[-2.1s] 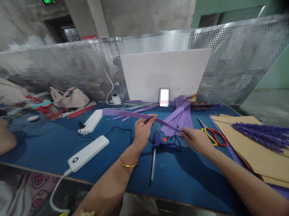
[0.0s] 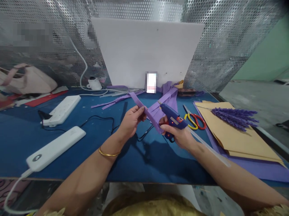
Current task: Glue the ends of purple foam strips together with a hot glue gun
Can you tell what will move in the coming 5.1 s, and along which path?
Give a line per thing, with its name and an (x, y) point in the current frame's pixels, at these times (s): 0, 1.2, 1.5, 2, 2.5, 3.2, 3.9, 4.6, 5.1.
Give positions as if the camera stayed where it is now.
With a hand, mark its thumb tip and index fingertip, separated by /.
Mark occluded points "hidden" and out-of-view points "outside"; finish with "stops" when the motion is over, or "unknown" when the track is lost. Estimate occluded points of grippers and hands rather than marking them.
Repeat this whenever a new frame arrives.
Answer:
long purple foam strip: (145, 110) (139, 107) (125, 103) (96, 109) (99, 110) (96, 115) (95, 124) stops
blue hot glue gun: (173, 118) (179, 117) (176, 122) (171, 127) (171, 127) (170, 126) (170, 125) stops
left hand: (148, 107)/(147, 110) (152, 113)/(148, 112) (147, 109)/(144, 108) (149, 110)/(146, 109) (151, 110)/(147, 109) (150, 110)/(147, 109) (148, 110)/(146, 109) stops
right hand: (160, 125)/(164, 124) (167, 120)/(170, 120) (165, 126)/(169, 126) (162, 130)/(167, 131) (161, 130)/(169, 131) (161, 129)/(171, 131) (161, 129)/(173, 131) stops

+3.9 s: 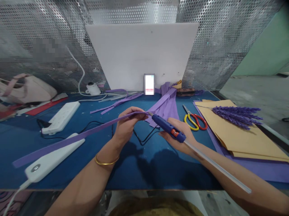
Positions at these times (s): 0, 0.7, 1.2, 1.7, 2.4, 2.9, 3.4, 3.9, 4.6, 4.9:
long purple foam strip: (90, 131) (91, 132) (90, 133) (91, 133) (91, 136) (92, 135) (97, 132) (100, 122) (121, 111) (122, 114)
blue hot glue gun: (168, 128) (169, 127) (170, 126) (170, 125) (171, 123) (171, 123) (170, 122) (168, 119) (151, 134) (155, 136)
left hand: (145, 114)/(144, 113) (145, 113)/(143, 113) (144, 113)/(142, 112) (144, 113)/(142, 112) (144, 113)/(141, 112) (144, 113)/(141, 112) (143, 112)/(139, 111) (137, 109)/(134, 108) (142, 112)/(140, 111) (149, 116)/(145, 116)
right hand: (159, 132)/(172, 134) (159, 132)/(172, 133) (160, 131)/(171, 133) (161, 129)/(171, 132) (161, 128)/(171, 131) (161, 127)/(172, 130) (160, 126)/(171, 129) (158, 123)/(166, 125) (162, 138)/(155, 132) (158, 127)/(161, 121)

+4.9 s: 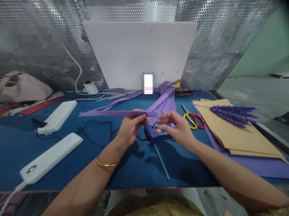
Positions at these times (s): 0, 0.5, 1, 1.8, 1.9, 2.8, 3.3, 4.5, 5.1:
long purple foam strip: (121, 113) (125, 120) (129, 121) (128, 125) (128, 125) (126, 123) (128, 122) (126, 126) (129, 126)
left hand: (148, 115)/(145, 115) (155, 121)/(152, 119) (157, 122)/(152, 120) (156, 124)/(155, 125) (155, 124)/(155, 125) (155, 123)/(155, 125) (158, 125)/(157, 126) (156, 124)/(156, 126) (158, 128)/(158, 130)
right hand: (158, 126)/(160, 120) (161, 121)/(166, 121) (165, 119)/(168, 121) (162, 121)/(169, 120) (162, 122)/(169, 121) (161, 124)/(166, 123) (160, 127)/(165, 126) (158, 124)/(161, 121) (159, 125)/(161, 129)

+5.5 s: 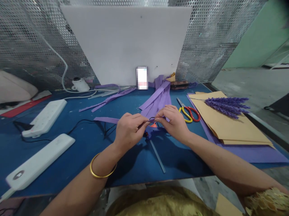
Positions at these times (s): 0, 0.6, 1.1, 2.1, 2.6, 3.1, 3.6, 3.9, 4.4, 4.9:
long purple foam strip: (124, 122) (125, 121) (125, 120) (126, 122) (126, 122) (128, 121) (129, 120) (129, 120) (129, 121) (129, 118)
left hand: (150, 121)/(149, 124) (146, 119)/(147, 121) (146, 118)/(146, 120) (150, 121)/(150, 123) (149, 120)/(148, 122) (145, 116)/(144, 120) (145, 116)/(144, 120) (146, 116)/(145, 119) (151, 122)/(150, 125) (144, 115)/(143, 119)
right hand: (155, 117)/(158, 121) (159, 111)/(161, 116) (160, 110)/(162, 114) (153, 120)/(153, 120) (157, 115)/(159, 119) (162, 109)/(162, 113) (165, 107)/(167, 113) (165, 106)/(164, 107) (155, 120)/(155, 125) (159, 112)/(159, 116)

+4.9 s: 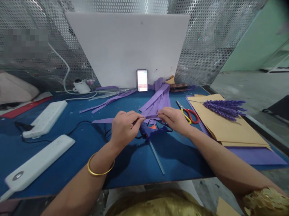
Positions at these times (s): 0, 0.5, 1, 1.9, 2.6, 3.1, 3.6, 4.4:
long purple foam strip: (129, 120) (127, 121) (126, 121) (132, 122) (135, 118) (137, 118) (142, 113) (132, 88)
left hand: (144, 117)/(143, 121) (142, 116)/(141, 119) (141, 116)/(141, 120) (147, 119)/(146, 123) (143, 116)/(143, 119) (143, 116)/(143, 119) (139, 114)/(140, 115) (115, 83)/(113, 90)
right hand: (159, 114)/(158, 118) (160, 109)/(163, 116) (175, 97)/(176, 108) (156, 117)/(157, 121) (164, 107)/(165, 113) (170, 102)/(171, 98) (169, 103)/(171, 107) (171, 91)/(172, 98)

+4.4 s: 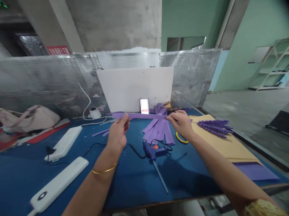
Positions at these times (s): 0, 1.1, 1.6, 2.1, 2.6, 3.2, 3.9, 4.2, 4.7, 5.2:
long purple foam strip: (140, 116) (156, 126) (155, 128) (152, 135) (150, 137) (155, 133) (159, 136) (168, 138) (152, 120) (142, 115)
left hand: (130, 114)/(127, 119) (155, 115)/(155, 118) (155, 115)/(154, 119) (156, 114)/(154, 119) (154, 113)/(150, 118) (161, 119)/(159, 125) (165, 121)/(161, 128) (157, 114)/(156, 119) (147, 108)/(148, 112) (154, 111)/(154, 115)
right hand: (166, 117)/(168, 122) (156, 112)/(157, 114) (154, 115)/(159, 117) (154, 114)/(157, 119) (164, 108)/(166, 118) (160, 108)/(159, 114) (166, 101)/(162, 108) (154, 115)/(156, 125) (151, 120)/(154, 129) (155, 118)/(163, 126)

